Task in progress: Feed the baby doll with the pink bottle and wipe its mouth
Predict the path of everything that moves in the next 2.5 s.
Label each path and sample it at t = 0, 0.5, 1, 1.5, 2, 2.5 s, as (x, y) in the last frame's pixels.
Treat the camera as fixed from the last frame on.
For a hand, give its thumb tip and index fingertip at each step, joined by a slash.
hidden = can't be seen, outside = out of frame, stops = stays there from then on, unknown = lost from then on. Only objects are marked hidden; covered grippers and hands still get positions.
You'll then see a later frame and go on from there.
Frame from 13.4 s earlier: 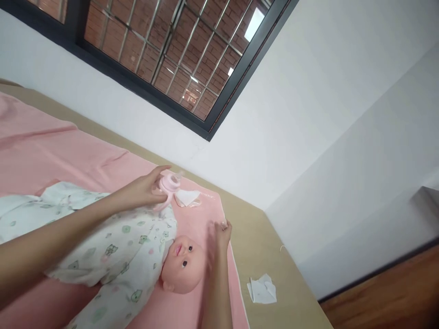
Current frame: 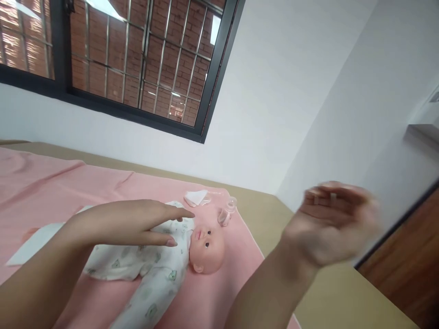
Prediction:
pink baby bottle: (226, 213) (226, 213) (224, 212) (188, 189) (174, 187) (170, 191)
clear bottle cap: (232, 203) (232, 203) (231, 201) (205, 183) (191, 182) (185, 188)
left hand: (171, 237)/(191, 217) (174, 220)/(187, 204) (169, 218)/(181, 202) (185, 195)/(193, 179) (180, 196)/(187, 174) (174, 199)/(191, 183)
right hand: (363, 200)/(328, 188) (228, 199)/(233, 192) (227, 206)/(233, 197) (197, 187)/(209, 178) (183, 185)/(199, 175) (177, 193)/(188, 180)

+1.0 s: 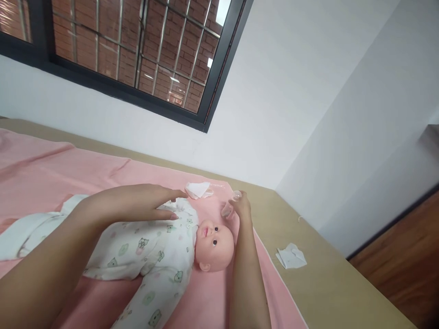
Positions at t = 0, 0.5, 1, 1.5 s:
pink baby bottle: (230, 207) (200, 182) (186, 179) (181, 184)
clear bottle cap: (237, 196) (219, 176) (209, 174) (200, 182)
left hand: (174, 214)/(186, 196) (193, 188)/(201, 170) (187, 189)/(195, 164) (180, 192)/(200, 175)
right hand: (232, 201)/(238, 192) (206, 179)/(219, 170) (194, 177)/(211, 166) (186, 186)/(197, 171)

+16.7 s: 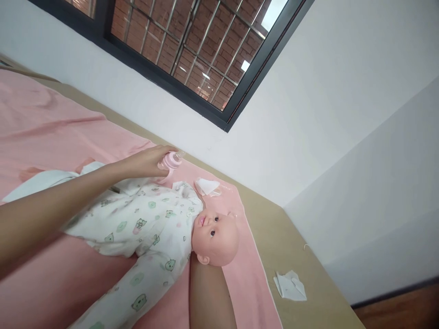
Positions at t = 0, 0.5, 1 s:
pink baby bottle: (169, 162) (154, 162) (151, 164)
left hand: (166, 169)/(177, 155) (153, 168)/(155, 156) (150, 171)/(152, 157)
right hand: (217, 260)/(216, 255) (215, 259)/(207, 253) (216, 259)/(213, 254)

